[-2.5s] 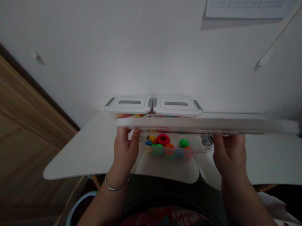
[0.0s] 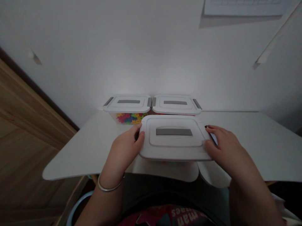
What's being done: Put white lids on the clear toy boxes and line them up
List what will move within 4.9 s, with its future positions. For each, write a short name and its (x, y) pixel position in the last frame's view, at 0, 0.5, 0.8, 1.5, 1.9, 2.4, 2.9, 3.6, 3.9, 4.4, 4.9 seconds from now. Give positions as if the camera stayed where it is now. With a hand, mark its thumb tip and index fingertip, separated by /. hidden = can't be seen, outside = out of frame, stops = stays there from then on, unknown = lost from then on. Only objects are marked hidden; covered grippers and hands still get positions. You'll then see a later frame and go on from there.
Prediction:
white lid with grey handle: (175, 134) (174, 133) (174, 133) (174, 133) (174, 134) (174, 134) (173, 132) (180, 132) (180, 132) (186, 131) (193, 134)
left hand: (143, 131)/(145, 124) (142, 134)/(142, 125) (145, 133)/(139, 124) (148, 134)/(153, 121) (154, 133)/(155, 124) (158, 133)/(160, 126) (146, 131)/(144, 120) (156, 133)/(156, 126) (156, 133)/(156, 126) (162, 131)/(160, 125) (164, 143)/(162, 127)
right hand: (207, 138)/(204, 129) (202, 134)/(204, 122) (203, 135)/(209, 125) (201, 138)/(204, 121) (198, 137)/(202, 120) (191, 141)/(195, 121) (195, 143)/(189, 134) (161, 170)/(151, 167) (160, 168)/(152, 169) (168, 159)/(161, 151) (174, 156)/(164, 155)

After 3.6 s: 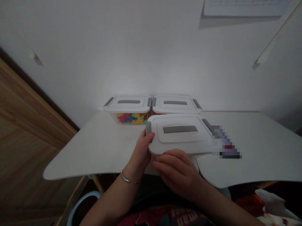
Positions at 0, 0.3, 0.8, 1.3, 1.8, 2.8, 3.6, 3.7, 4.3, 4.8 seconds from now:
white lid with grey handle: (181, 131) (181, 131) (187, 131) (194, 133) (211, 132) (222, 106) (215, 105) stops
clear box of colourful toy balls: hidden hidden hidden hidden (198, 149) (214, 119) (209, 118) (214, 119) stops
left hand: (157, 133)/(157, 126) (157, 132)/(157, 126) (163, 131)/(161, 125) (165, 142)/(163, 126) (164, 138)/(163, 128) (153, 142)/(154, 133) (154, 142)/(154, 133) stops
right hand: (163, 169)/(153, 166) (161, 167)/(154, 169) (169, 158)/(163, 150) (175, 155)/(166, 154) (206, 158)/(194, 157) (216, 112)/(216, 113) (204, 118)/(204, 109) (206, 122)/(208, 113) (214, 150)/(219, 147) (213, 150)/(218, 148)

